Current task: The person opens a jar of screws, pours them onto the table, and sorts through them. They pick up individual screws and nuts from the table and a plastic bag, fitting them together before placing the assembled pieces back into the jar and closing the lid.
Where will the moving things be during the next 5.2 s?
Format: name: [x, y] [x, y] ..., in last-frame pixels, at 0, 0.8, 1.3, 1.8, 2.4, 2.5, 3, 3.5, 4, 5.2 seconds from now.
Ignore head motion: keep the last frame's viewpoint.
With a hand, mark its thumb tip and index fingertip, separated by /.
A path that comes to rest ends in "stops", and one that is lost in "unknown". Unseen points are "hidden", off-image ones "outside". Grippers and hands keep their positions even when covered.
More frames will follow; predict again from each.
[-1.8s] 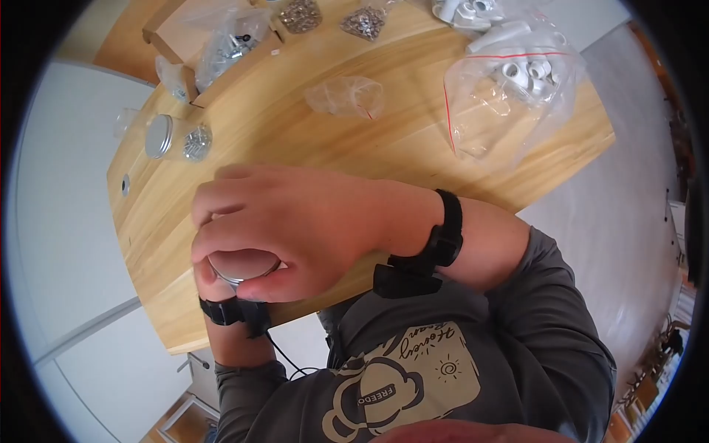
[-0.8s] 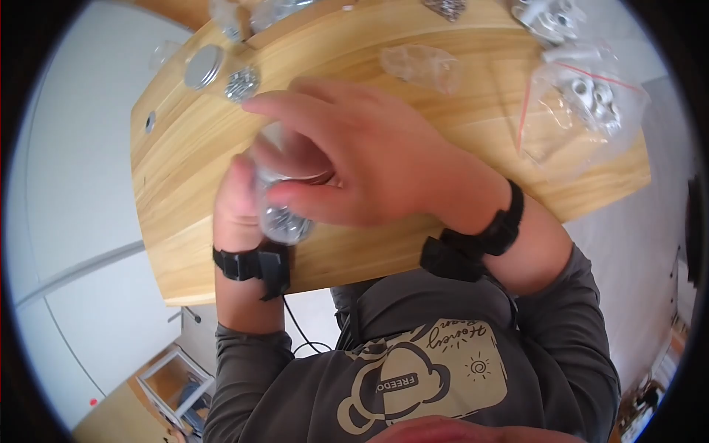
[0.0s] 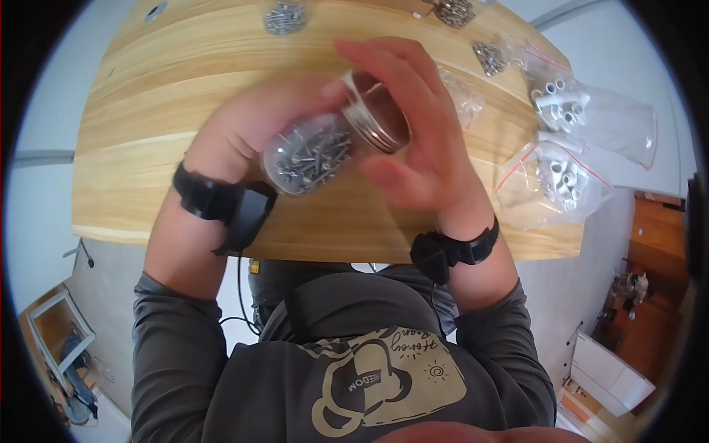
clear plastic jar: [321, 146] [343, 125] [348, 119] [390, 92] [396, 94] [398, 88] [404, 94] [424, 94] [458, 79] [364, 69]
silver metal jar lid: [377, 109] [415, 62] [361, 37] [360, 34] stops
bunch of long silver screws: [311, 158] [331, 142] [350, 136] [407, 106] [374, 96] [361, 96] [353, 93] [359, 92] [359, 87] hidden
white round lid liner: hidden hidden hidden hidden [410, 97] [395, 89] [379, 89] [400, 92] [452, 73] [372, 64]
left hand: [332, 80]/[360, 94] [341, 130]/[393, 107] [359, 134]/[387, 66] [378, 120]/[392, 34] [366, 121]/[373, 64] [367, 120]/[368, 63] [367, 123]/[372, 51] [353, 108]/[369, 74] [356, 102]/[367, 70] [379, 111]/[373, 35]
right hand: [366, 151]/[348, 57] [401, 59]/[406, 33] [357, 51]/[364, 24] [441, 76]/[383, 68] [413, 76]/[421, 68] [406, 74]/[426, 62] [427, 76]/[429, 71] [468, 81]/[449, 77] [487, 83]/[446, 72] [400, 113]/[384, 84]

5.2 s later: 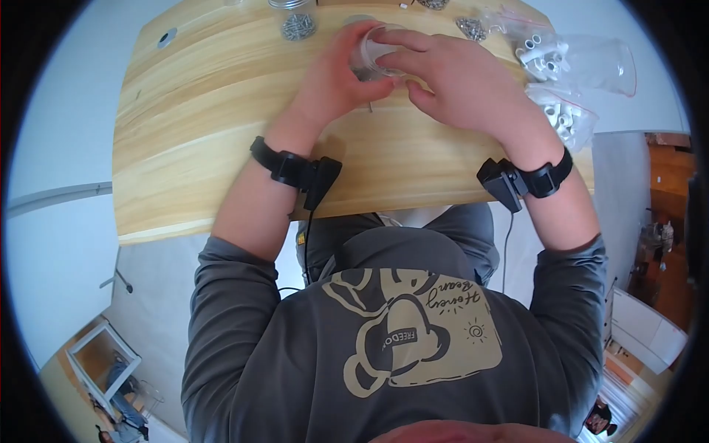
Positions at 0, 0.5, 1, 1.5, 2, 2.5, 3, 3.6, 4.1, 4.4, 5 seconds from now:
clear plastic jar: [377, 55] [374, 48] [291, 17] [270, 54] [269, 54] [269, 54] [269, 54] [269, 54] [262, 54] [276, 75] [278, 80]
silver metal jar lid: [357, 21] [357, 21] [357, 21] [357, 21] [357, 21] [357, 21] [357, 21] [362, 29] outside [277, 49] [273, 57]
white round lid liner: [380, 52] [371, 52] [320, 41] [277, 68] [275, 70] [275, 70] [275, 70] [275, 70] [280, 72] [292, 90] [293, 91]
left hand: [393, 85]/[376, 30] [393, 76]/[368, 20] [319, 12]/outside [286, 59]/[239, 38] [383, 70]/[378, 56] [383, 66]/[377, 62] [382, 50]/[384, 49] [217, 92]/[225, 80] [270, 64]/[226, 44] [289, 84]/[263, 57] [294, 86]/[264, 59]
right hand: [410, 81]/[395, 63] [412, 77]/[392, 55] [408, 76]/[404, 57] [400, 74]/[398, 71] [404, 62]/[401, 63] [407, 56]/[394, 61] [413, 54]/[397, 61] [384, 34]/[382, 22] [321, 18]/outside [279, 70]/[251, 50] [284, 73]/[253, 55]

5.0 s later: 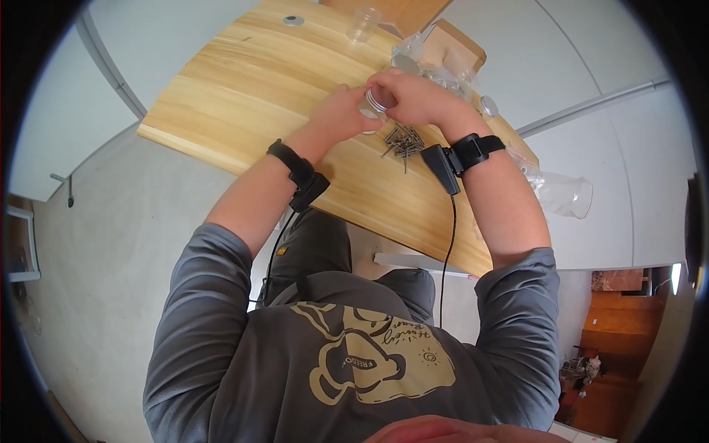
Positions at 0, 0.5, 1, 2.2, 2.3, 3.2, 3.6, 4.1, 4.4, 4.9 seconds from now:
clear plastic jar: [372, 113] [372, 115] [376, 116] [380, 110] [377, 102] stops
white round lid liner: [370, 126] [370, 121] [370, 124] [375, 120] [371, 112] stops
left hand: [380, 123]/[368, 94] [381, 126]/[369, 95] [383, 130]/[370, 106] [387, 123]/[374, 102] [383, 116]/[369, 93] [385, 159]/[393, 157] [434, 186]/[457, 172] [450, 156]/[444, 157] [444, 154]/[443, 153] [438, 155]/[436, 154]
right hand: [385, 111]/[374, 87] [368, 88]/[396, 103] [374, 94]/[391, 104] [419, 103]/[423, 112] [425, 120]/[427, 129] [436, 223]/[431, 223] [439, 189]/[435, 190] [461, 158]/[457, 156] [452, 160]/[450, 154] [449, 161]/[446, 155]

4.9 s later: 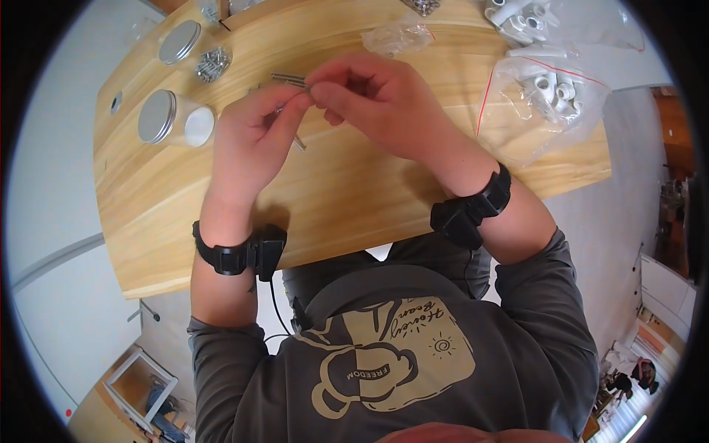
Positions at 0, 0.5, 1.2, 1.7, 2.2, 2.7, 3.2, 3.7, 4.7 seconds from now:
left hand: [302, 100]/[305, 97] [307, 98]/[309, 106] [303, 98]/[309, 103] [301, 99]/[304, 105] [301, 98]/[306, 108] [297, 96]/[298, 112] [297, 99]/[300, 115] [297, 99]/[299, 116] [295, 97]/[301, 106]

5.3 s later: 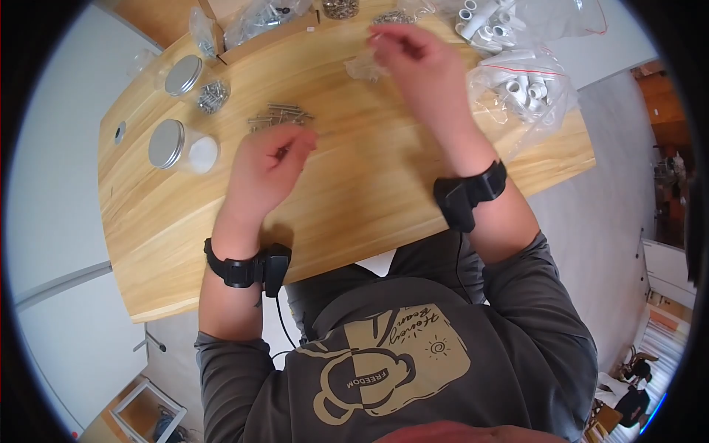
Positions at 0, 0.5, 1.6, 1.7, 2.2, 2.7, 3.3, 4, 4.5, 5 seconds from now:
small clear zip bag: [364, 66] [374, 64] [318, 88] [316, 93] [332, 97] [368, 55] [371, 71] [358, 51] stops
long silver screw: [325, 135] [323, 153] [317, 134] stops
long silver screw: hidden hidden hidden hidden hidden hidden hidden [278, 107] [303, 106] [306, 106]
left hand: [303, 134]/[303, 142] [316, 157]/[317, 151] [299, 124]/[288, 107] [297, 126]/[288, 108] [305, 129]/[296, 113] [285, 133]/[286, 119] [287, 129]/[286, 119] [277, 118]/[272, 110] [287, 122]/[285, 112] [291, 122]/[289, 116]
right hand: [379, 47]/[375, 41] [401, 46]/[398, 49] [341, 85]/[327, 88] [340, 87]/[326, 91] [360, 76]/[351, 73] [392, 35]/[390, 31] [381, 53]/[382, 40] [345, 86]/[339, 74] [318, 103]/[307, 99] [323, 101]/[310, 96]

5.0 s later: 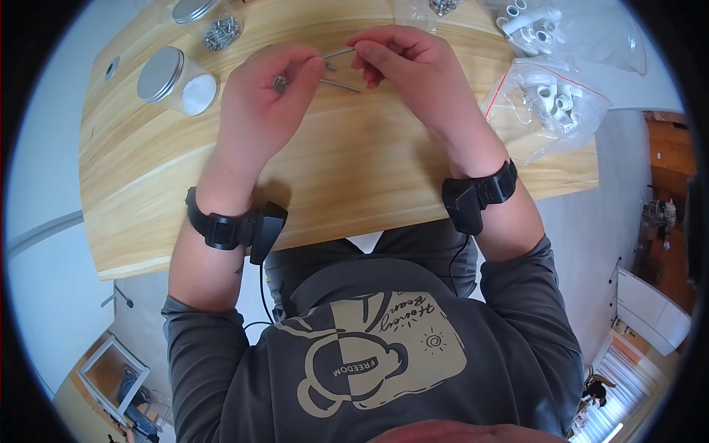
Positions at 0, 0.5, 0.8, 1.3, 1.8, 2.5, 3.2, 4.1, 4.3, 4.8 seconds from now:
small clear zip bag: [417, 14] [417, 14] [417, 14] [417, 14] [417, 14] [417, 14] [409, 17] [440, 32] [445, 38] [425, 34]
long silver screw: [338, 52] [336, 49] [337, 50] [339, 50] [337, 52] [339, 50] [351, 95] [336, 97] stops
left hand: [318, 66]/[315, 59] [313, 64]/[311, 59] [313, 63]/[311, 62] [312, 64]/[311, 60] [313, 64]/[313, 61] [312, 64]/[312, 61] [326, 95]/[325, 90] [308, 90]/[311, 80] [285, 73]/[289, 62] [285, 68]/[282, 63]
right hand: [361, 50]/[344, 43] [357, 49]/[345, 40] [358, 49]/[345, 42] [358, 43]/[342, 38] [360, 50]/[344, 44] [358, 48]/[345, 31] outside [436, 2]/[442, 5] [445, 4]/[447, 6] [401, 4]/outside

